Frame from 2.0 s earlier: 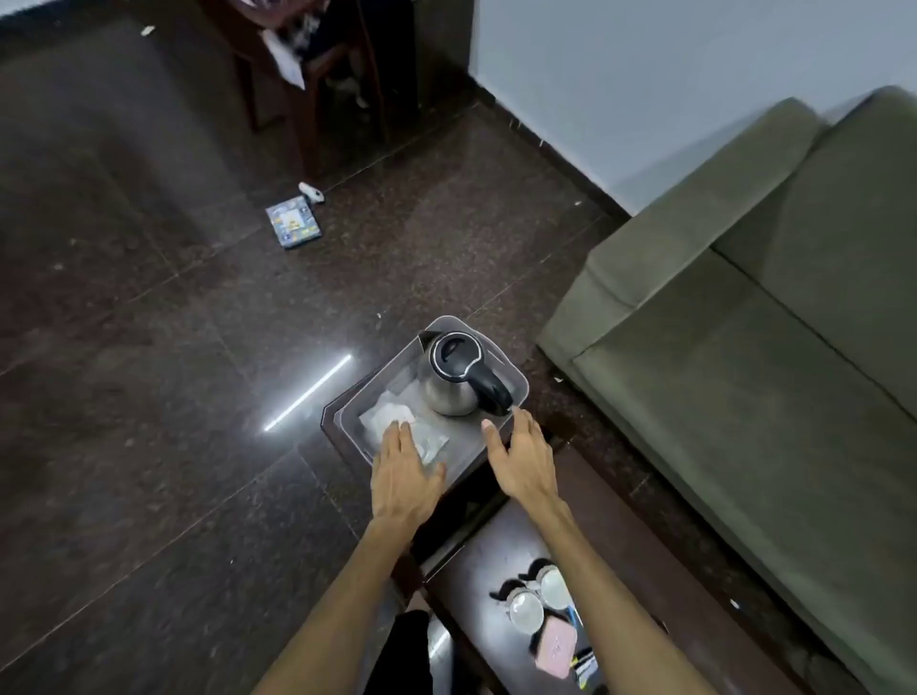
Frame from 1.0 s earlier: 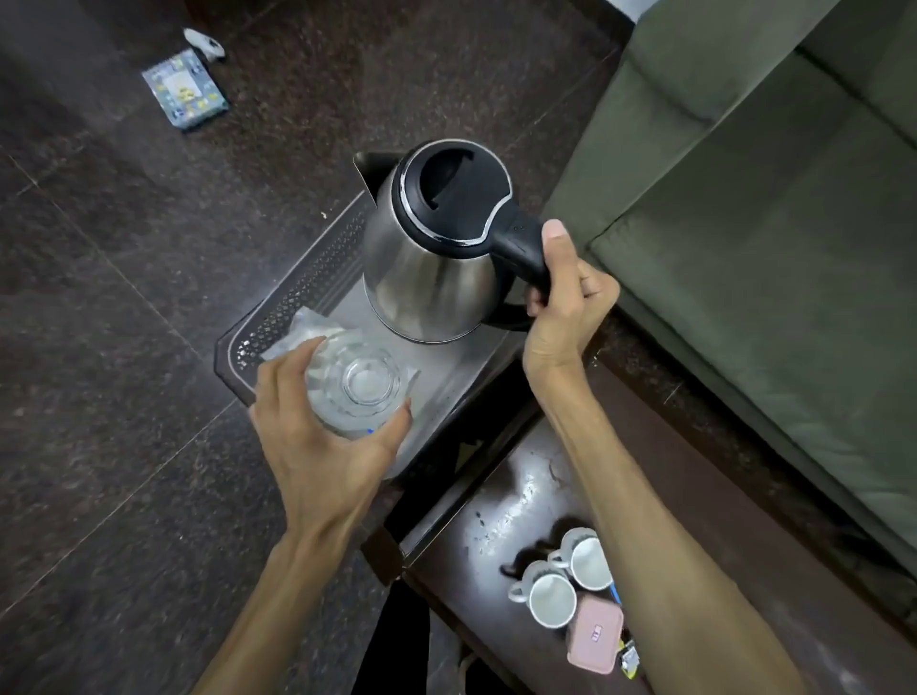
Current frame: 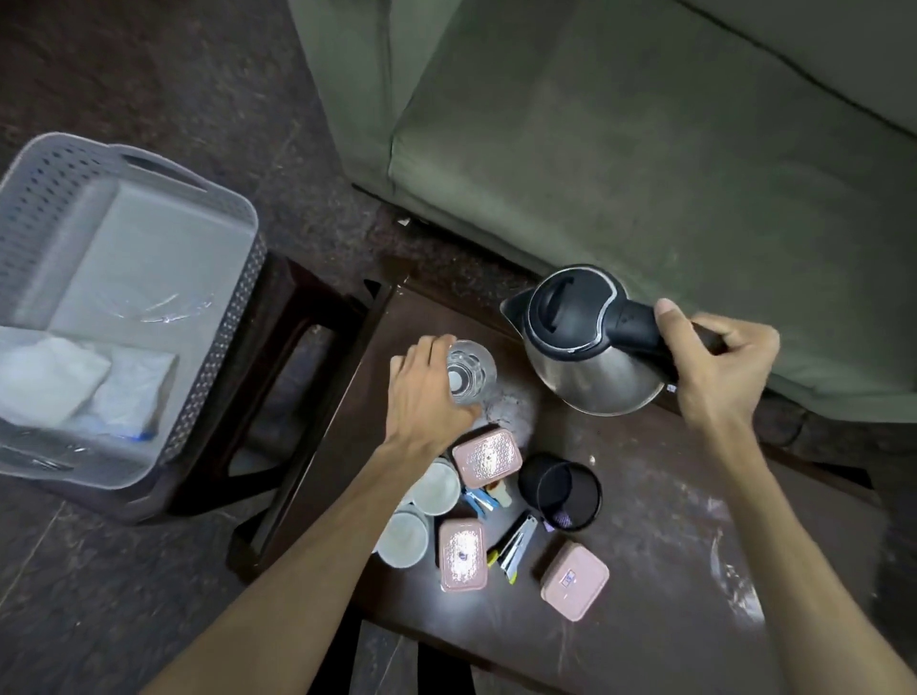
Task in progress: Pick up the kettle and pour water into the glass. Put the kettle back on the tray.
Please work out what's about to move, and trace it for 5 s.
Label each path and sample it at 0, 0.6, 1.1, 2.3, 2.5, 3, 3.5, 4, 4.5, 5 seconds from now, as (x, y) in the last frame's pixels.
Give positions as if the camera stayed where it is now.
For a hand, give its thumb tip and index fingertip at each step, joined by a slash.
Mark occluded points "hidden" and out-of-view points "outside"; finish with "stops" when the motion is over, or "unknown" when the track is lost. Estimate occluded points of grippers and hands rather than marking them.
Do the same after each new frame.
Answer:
steel kettle with black handle: (590, 341) (572, 387) (565, 399) (564, 396) (564, 395) (569, 397) (592, 391) (477, 311) (138, 188) (104, 227)
left hand: (476, 406)/(452, 345) (479, 406)/(451, 346) (479, 403)/(449, 349) (483, 405)/(449, 350) (484, 405)/(449, 351) (490, 404)/(450, 352) (484, 413)/(428, 340) (375, 328)/(371, 308) outside outside
right hand: (660, 300)/(711, 362) (582, 347)/(656, 385) (551, 342)/(619, 388) (539, 338)/(603, 380) (540, 337)/(601, 380) (553, 340)/(619, 386) (629, 350)/(696, 396) (566, 248)/(601, 338) (89, 72)/(168, 191) (74, 158)/(142, 242)

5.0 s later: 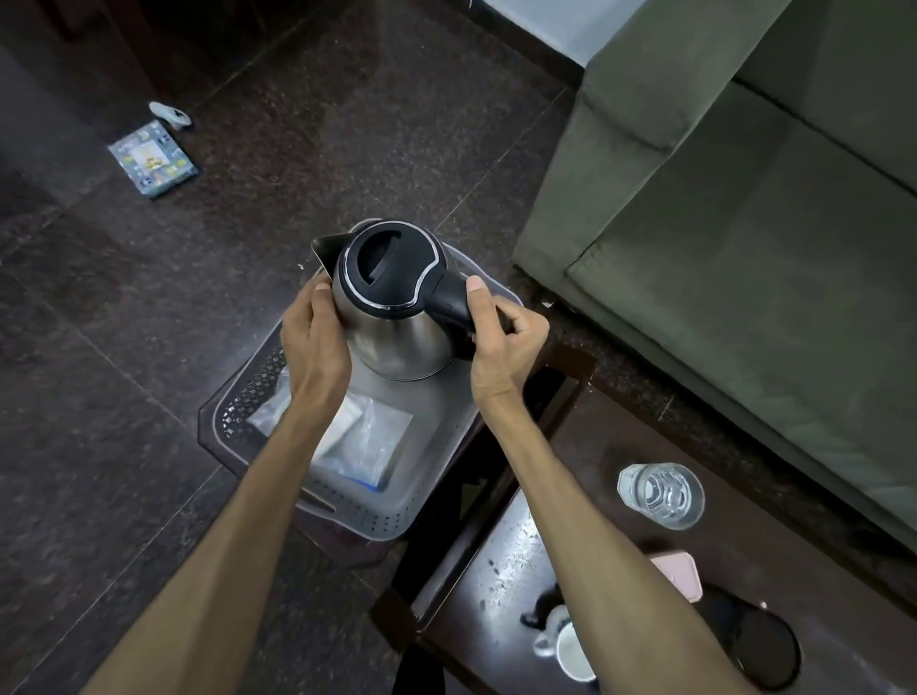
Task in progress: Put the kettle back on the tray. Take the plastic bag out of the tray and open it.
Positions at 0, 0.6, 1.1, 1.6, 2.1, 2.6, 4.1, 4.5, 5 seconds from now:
clear zip bag with blue seal: (348, 430) (348, 430) (342, 424) (403, 426) (621, 631) outside outside outside outside
folded white tissue: (338, 421) (338, 421) (329, 416) (390, 443) (584, 588) outside hidden hidden outside
left hand: (323, 295)/(355, 304) (315, 465)/(317, 403) (309, 474)/(315, 414) (372, 416)/(363, 451) (578, 556)/(615, 595) (690, 683)/outside outside outside outside
right hand: (471, 275)/(488, 343) (424, 427)/(420, 416) (383, 442)/(417, 408) (489, 442)/(501, 420) (710, 650)/(708, 651) outside unknown

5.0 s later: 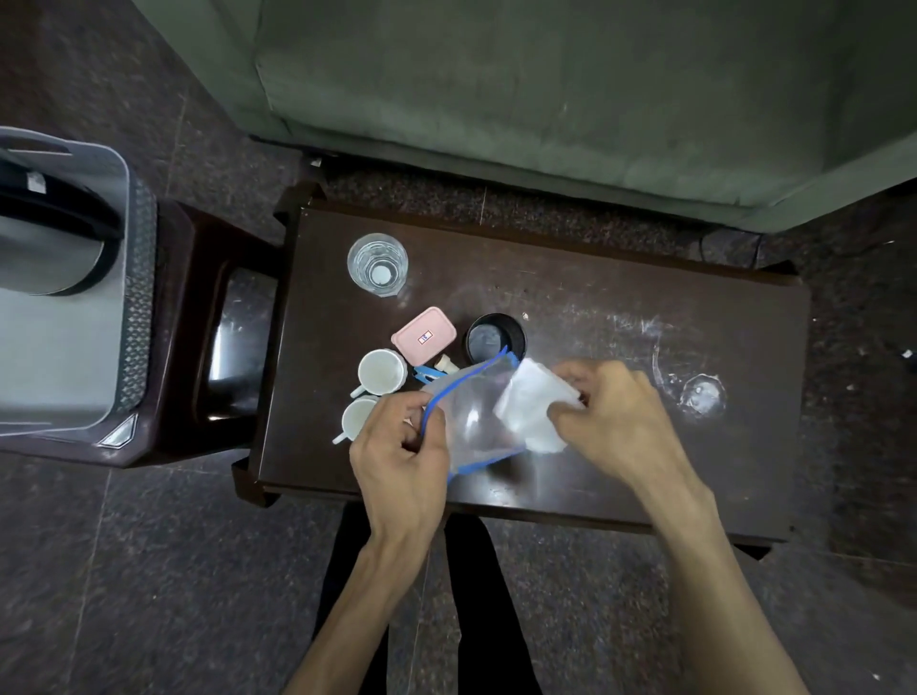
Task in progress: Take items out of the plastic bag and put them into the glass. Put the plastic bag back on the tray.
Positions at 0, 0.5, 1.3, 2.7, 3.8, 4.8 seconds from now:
clear zip bag with blue seal: (470, 418) (407, 393) (339, 416) (73, 355) (7, 350) (37, 376)
folded white tissue: (534, 404) (502, 340) stops
left hand: (430, 412)/(433, 406) (359, 397)/(362, 397) (266, 361)/(281, 366) (1, 404)/outside (40, 385)/(19, 379) (364, 437)/(360, 423)
right hand: (568, 413)/(541, 387) (527, 344)/(512, 336) (395, 402)/(373, 392) (176, 355)/(140, 317) (44, 391)/(41, 367) (389, 387)/(377, 364)

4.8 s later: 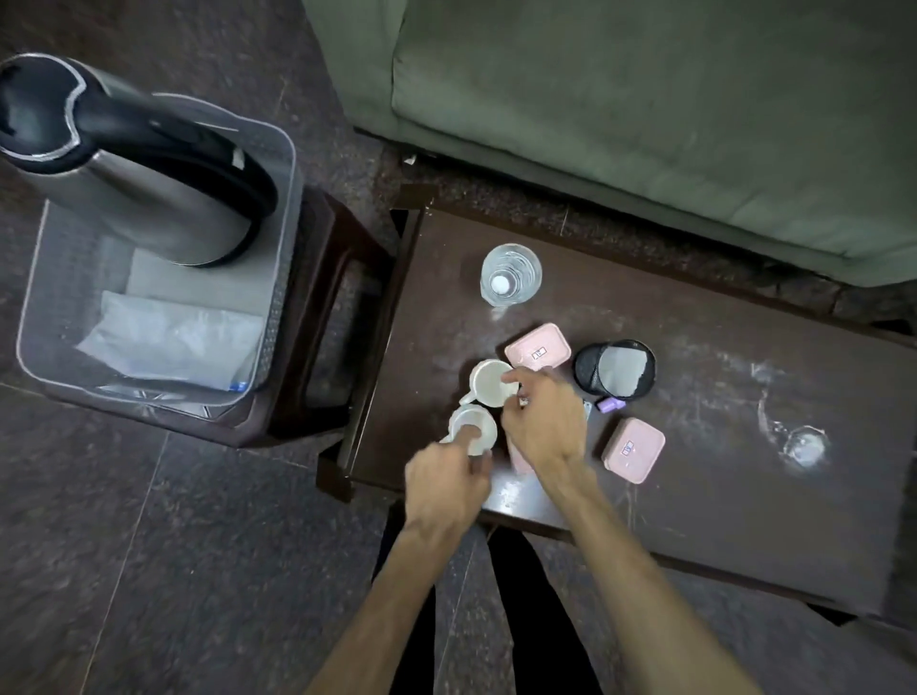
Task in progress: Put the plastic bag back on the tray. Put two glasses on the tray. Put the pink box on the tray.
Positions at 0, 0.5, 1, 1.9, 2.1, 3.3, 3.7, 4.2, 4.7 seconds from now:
small white cup: (471, 428) (452, 415) (197, 333) (85, 326) (75, 325) (84, 327) stops
small white cup: (493, 383) (481, 371) (249, 258) (107, 270) (99, 270) (109, 272) stops
small pink lidded box: (517, 459) (517, 459) hidden hidden hidden (531, 438) (453, 420) (237, 365) (217, 359)
small pink lidded box: (537, 348) (537, 348) (537, 348) (537, 348) (537, 348) (522, 359) (523, 362) (305, 290) (230, 310)
left hand: (484, 450)/(477, 433) (467, 434)/(464, 432) (232, 360)/(231, 344) (101, 344)/(113, 347) (102, 349)/(89, 335) (515, 443)/(507, 446) (442, 437)/(438, 440) (225, 392)/(221, 388) (197, 383)/(173, 372)
right hand: (517, 402)/(501, 376) (493, 396)/(487, 389) (278, 302)/(267, 289) (127, 296)/(133, 282) (122, 298)/(110, 266) (540, 347)/(527, 333) (529, 352)/(516, 340) (321, 266)/(308, 255) (241, 295)/(228, 280)

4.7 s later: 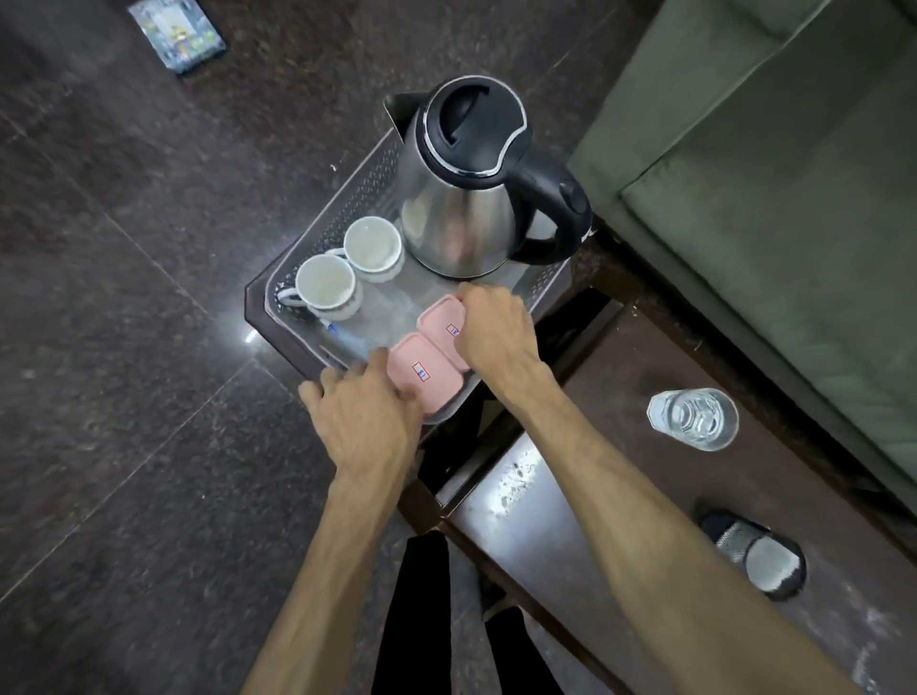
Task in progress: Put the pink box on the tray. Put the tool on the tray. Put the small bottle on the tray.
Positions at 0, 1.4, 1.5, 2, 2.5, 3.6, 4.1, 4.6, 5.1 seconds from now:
small pink lidded box: hidden (762, 656) (752, 651) (740, 653) (641, 508) (384, 306) stops
metal stapler with yellow tips: (691, 592) (691, 592) (696, 593) (689, 596) (576, 504) (400, 335) (435, 349) stops
left hand: (402, 389)/(382, 365) (686, 613)/(672, 588) (691, 616)/(672, 584) (690, 614)/(667, 596) (579, 524)/(558, 510) (407, 354)/(390, 339) (437, 373)/(412, 341) (615, 511)/(619, 507) (661, 563)/(689, 528)
right hand: (476, 327)/(466, 304) (769, 657)/(782, 649) (766, 661)/(783, 660) (758, 663)/(757, 653) (669, 521)/(666, 501) (436, 317)/(438, 289) (538, 378)/(524, 370) (666, 541)/(662, 528) (711, 583)/(712, 562)

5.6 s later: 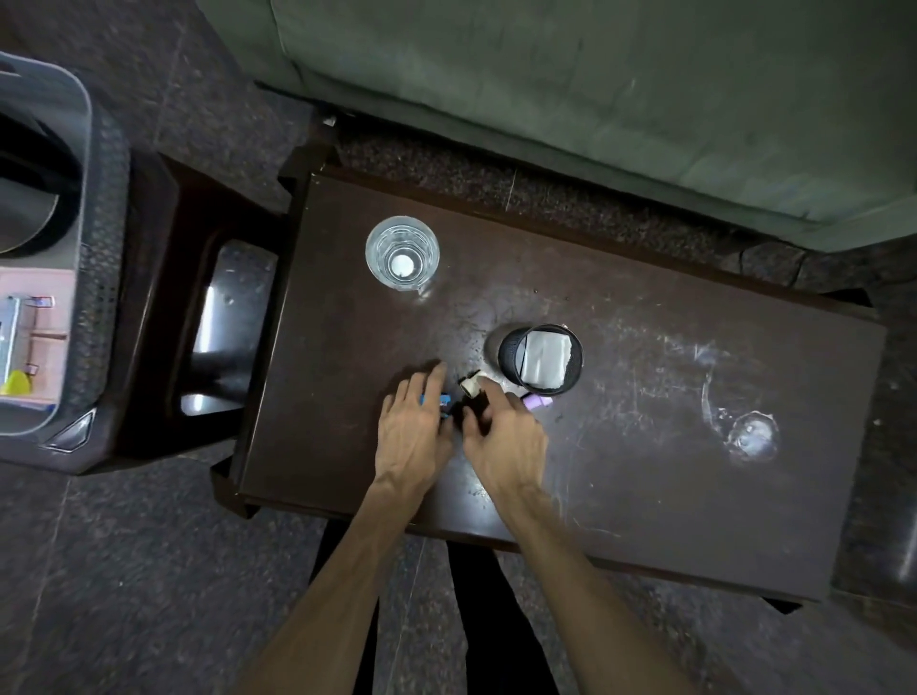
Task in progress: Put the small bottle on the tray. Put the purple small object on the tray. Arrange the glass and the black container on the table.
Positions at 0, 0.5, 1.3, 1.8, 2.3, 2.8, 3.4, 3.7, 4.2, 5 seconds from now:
small blue stapler: (443, 401) (289, 372) outside (30, 365) stops
small cream bottle with orange end: (474, 384) (387, 363) (46, 329) (31, 325) stops
small purple object: (536, 403) (536, 403) (536, 403) (536, 403) (536, 403) (494, 411) (107, 336) outside outside outside
left hand: (445, 424)/(437, 371) (311, 359)/(284, 353) (22, 357)/outside (64, 374)/(49, 367) (414, 422)/(420, 419) (441, 421)/(446, 411) (59, 370)/(61, 355) outside outside (427, 294)/(352, 206)
right hand: (469, 410)/(475, 376) (369, 369)/(375, 356) outside (203, 376)/(195, 369) (515, 412)/(528, 413) (479, 414)/(491, 411) (100, 364)/(118, 354) outside outside (480, 356)/(541, 305)

